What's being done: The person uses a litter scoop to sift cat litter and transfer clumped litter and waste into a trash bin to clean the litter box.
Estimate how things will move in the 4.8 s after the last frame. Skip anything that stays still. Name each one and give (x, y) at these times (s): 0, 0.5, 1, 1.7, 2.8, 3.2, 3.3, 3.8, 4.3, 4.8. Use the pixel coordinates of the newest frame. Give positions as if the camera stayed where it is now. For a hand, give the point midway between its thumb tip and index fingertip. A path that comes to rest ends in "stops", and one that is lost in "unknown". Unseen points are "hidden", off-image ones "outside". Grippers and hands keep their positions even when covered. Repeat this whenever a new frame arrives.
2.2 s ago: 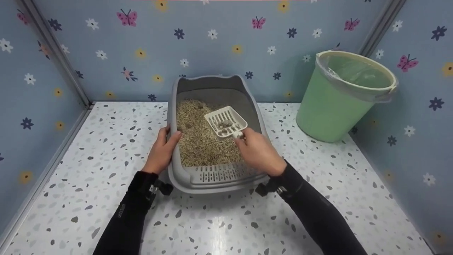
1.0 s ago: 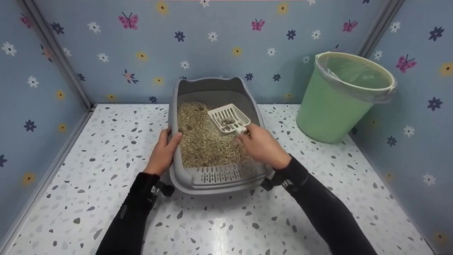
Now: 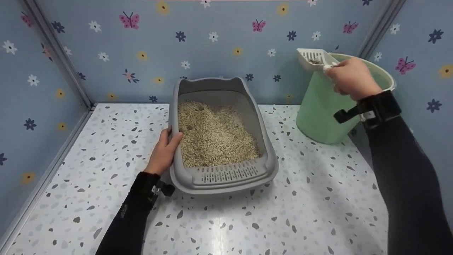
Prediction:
white slotted litter scoop: (318, 60) (345, 67) (352, 71) (346, 68) (229, 95) (208, 99) (204, 100) (195, 103) (191, 119) (197, 112)
right hand: (319, 72) (352, 73) (357, 81) (358, 79) (240, 103) (219, 99) (215, 99) (203, 104) (199, 113) (203, 109)

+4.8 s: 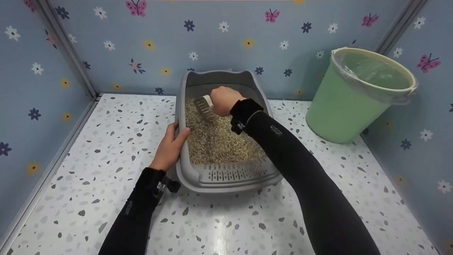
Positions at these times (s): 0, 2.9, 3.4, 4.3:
white slotted litter scoop: (205, 107) (192, 117) (197, 110) (204, 101)
right hand: (211, 104) (198, 125) (201, 122) (207, 114)

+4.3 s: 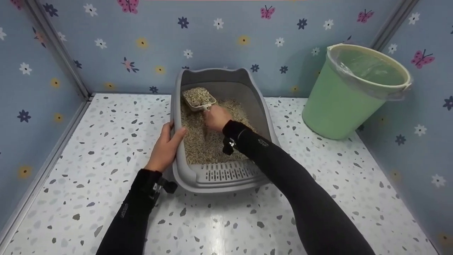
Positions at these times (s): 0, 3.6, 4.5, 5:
white slotted litter scoop: (200, 99) (231, 107) (232, 111) (235, 119)
right hand: (203, 112) (240, 126) (238, 125) (241, 132)

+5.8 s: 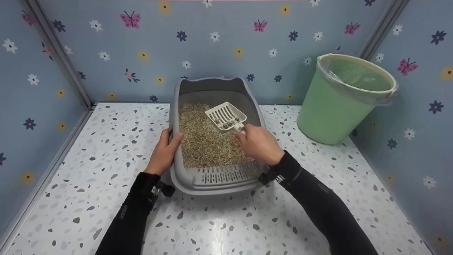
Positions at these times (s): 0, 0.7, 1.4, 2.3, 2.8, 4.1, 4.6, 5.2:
white slotted litter scoop: (226, 117) (260, 93) (337, 60) (357, 65) (348, 71) (244, 125) (248, 146) (247, 142)
right hand: (233, 133) (270, 108) (341, 73) (360, 80) (364, 83) (255, 120) (255, 125) (253, 119)

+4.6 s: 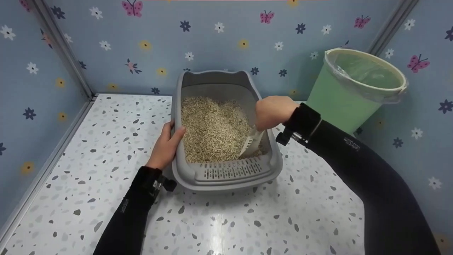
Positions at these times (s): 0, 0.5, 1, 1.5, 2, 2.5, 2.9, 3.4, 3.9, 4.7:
white slotted litter scoop: (251, 142) (251, 137) (232, 113) (235, 126) (244, 144) (221, 126) (206, 114) (201, 108) (201, 106) (213, 100)
right hand: (259, 121) (257, 115) (247, 109) (250, 112) (251, 127) unknown

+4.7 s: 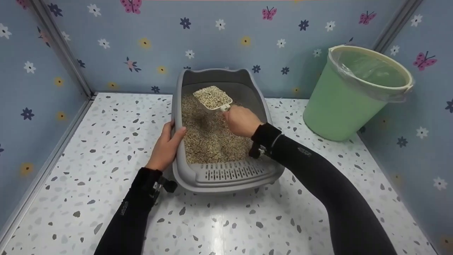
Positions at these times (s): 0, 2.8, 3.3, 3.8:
white slotted litter scoop: (214, 99) hidden (240, 108) (240, 113)

